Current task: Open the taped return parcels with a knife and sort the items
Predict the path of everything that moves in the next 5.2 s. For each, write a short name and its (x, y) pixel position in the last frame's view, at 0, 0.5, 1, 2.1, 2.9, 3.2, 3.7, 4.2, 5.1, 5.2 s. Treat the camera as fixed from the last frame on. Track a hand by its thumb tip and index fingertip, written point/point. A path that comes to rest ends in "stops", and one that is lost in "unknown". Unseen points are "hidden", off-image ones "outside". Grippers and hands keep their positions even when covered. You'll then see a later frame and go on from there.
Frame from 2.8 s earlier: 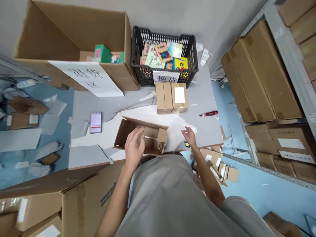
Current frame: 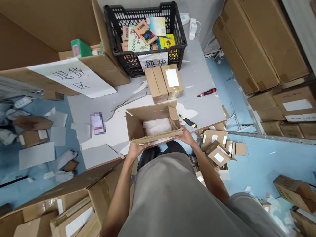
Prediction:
open empty cardboard box: (153, 123) (186, 143) (230, 175) hidden hidden hidden hidden hidden hidden hidden
white foam wrapping sheet: (157, 126) (186, 145) (221, 170) hidden hidden hidden hidden hidden hidden hidden
long taped cardboard parcel: (157, 84) (157, 84) (157, 84) (157, 84) (157, 84) (157, 83) (151, 89) (150, 126) stops
left hand: (150, 142)/(147, 142) (173, 153)/(170, 147) (206, 170)/(214, 158) (184, 153)/(182, 149) (137, 127)/(139, 124) (140, 125)/(142, 123) (138, 126)/(138, 123) (134, 136)/(129, 124) (134, 133)/(136, 133) (135, 133)/(137, 134)
right hand: (174, 137)/(176, 126) (194, 166)/(198, 160) (225, 193)/(225, 188) (202, 150)/(200, 148) (158, 111)/(160, 106) (152, 98)/(158, 91) (152, 105)/(157, 95) (164, 136)/(160, 128) (160, 128)/(162, 126) (159, 127)/(161, 127)

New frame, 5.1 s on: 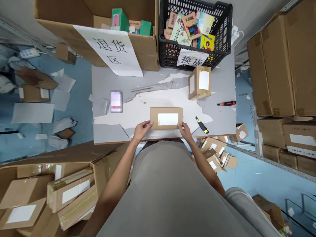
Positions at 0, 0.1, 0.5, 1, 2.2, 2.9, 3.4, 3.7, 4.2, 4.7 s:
long taped cardboard parcel: (166, 118) (165, 118) (164, 118) (165, 120) (165, 120) (176, 120) (180, 120) (170, 120) (152, 121) (162, 120)
left hand: (152, 122)/(152, 122) (153, 122)/(152, 123) (147, 128)/(147, 130) (150, 126)/(149, 123) (151, 125)/(151, 125) (174, 136)/(173, 125) (181, 139)/(181, 128) (159, 130)/(158, 125) (140, 127)/(140, 125) (150, 125)/(150, 128)
right hand: (177, 124)/(177, 122) (176, 123)/(176, 123) (180, 125)/(179, 125) (180, 124)/(179, 122) (177, 122)/(177, 121) (190, 123)/(188, 122) unknown

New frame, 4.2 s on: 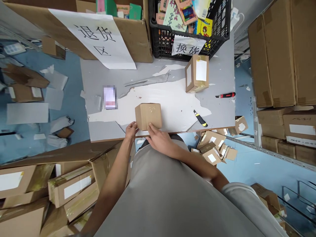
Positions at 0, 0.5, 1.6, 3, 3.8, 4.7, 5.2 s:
long taped cardboard parcel: (149, 117) (158, 115) (169, 109) (163, 109) (162, 120) (160, 122) (160, 122)
taped parcel with two white labels: (197, 74) (197, 74) (197, 73) (180, 70) stops
yellow and black utility knife: (200, 118) (200, 118) (200, 118) (199, 114) (178, 117) (140, 129) (138, 128)
left hand: (137, 123)/(136, 121) (147, 120)/(146, 123) (161, 100)/(160, 92) (148, 110)/(144, 107) (149, 122)/(148, 117) (148, 126)/(149, 120) (148, 126)/(150, 119)
right hand: (147, 137)/(147, 127) (170, 129)/(170, 121) (192, 91)/(203, 87) (197, 122)/(199, 118) (180, 120)/(179, 119) (156, 128)/(155, 122) (157, 127)/(155, 121)

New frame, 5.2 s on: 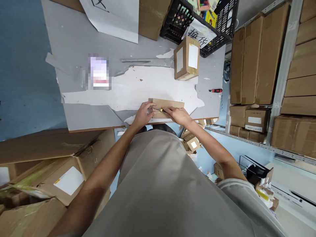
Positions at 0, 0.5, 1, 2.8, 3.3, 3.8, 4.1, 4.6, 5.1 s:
long taped cardboard parcel: (167, 109) (167, 108) (167, 107) (178, 103) stops
yellow and black utility knife: (165, 111) (172, 108) (194, 108) (198, 100) (179, 111) (177, 111) (177, 110) (177, 113) (192, 112)
left hand: (155, 113)/(156, 105) (155, 111)/(154, 104) (155, 109)/(152, 104) (172, 96)/(168, 94) (171, 96)/(168, 95) (170, 99)/(169, 97) (170, 98)/(169, 97) (171, 99)/(169, 98) (170, 99)/(165, 96)
right hand: (167, 113)/(162, 108) (177, 109)/(169, 107) (194, 111)/(188, 109) (192, 104)/(189, 101) (175, 116)/(174, 107) (175, 121)/(174, 109) (176, 120)/(174, 107) (176, 120)/(175, 112) (187, 117)/(185, 109)

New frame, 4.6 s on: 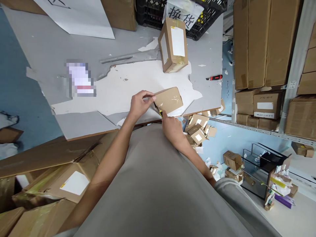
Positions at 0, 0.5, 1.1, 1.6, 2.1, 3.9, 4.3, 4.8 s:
yellow and black utility knife: (160, 113) (174, 111) (183, 104) (181, 104) (181, 105) (185, 97) (163, 105) (159, 105)
left hand: (156, 97)/(154, 96) (155, 97)/(152, 94) (165, 100)/(149, 88) (166, 100)/(151, 90) (165, 100)/(150, 92) (146, 101)/(142, 97) (150, 106)/(147, 100) (150, 108)/(148, 100)
right hand: (165, 120)/(163, 110) (176, 115)/(174, 106) (183, 107)/(181, 101) (183, 107)/(181, 100) (184, 111)/(182, 104) (185, 99)/(181, 97) (165, 106)/(160, 101) (161, 106)/(156, 103)

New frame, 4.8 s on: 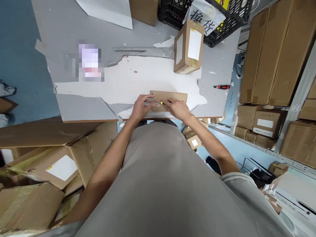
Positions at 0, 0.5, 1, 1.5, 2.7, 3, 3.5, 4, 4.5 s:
long taped cardboard parcel: (168, 101) (168, 101) (168, 100) (169, 100) (158, 98) (168, 99) stops
yellow and black utility knife: (164, 104) (163, 102) (170, 101) (177, 101) (184, 103) (190, 95) (177, 107) (167, 110) (163, 115)
left hand: (154, 105)/(154, 97) (154, 103)/(153, 96) (153, 103)/(152, 95) (153, 103)/(152, 95) (139, 99)/(134, 94) (155, 100)/(153, 94) (162, 93)/(160, 90) stops
right hand: (166, 106)/(162, 101) (169, 103)/(161, 100) (176, 101)/(170, 101) (182, 101)/(175, 101) (178, 98)/(178, 101) (183, 96)/(184, 98) (176, 109)/(174, 101) (167, 114)/(166, 105) (166, 120)/(164, 113)

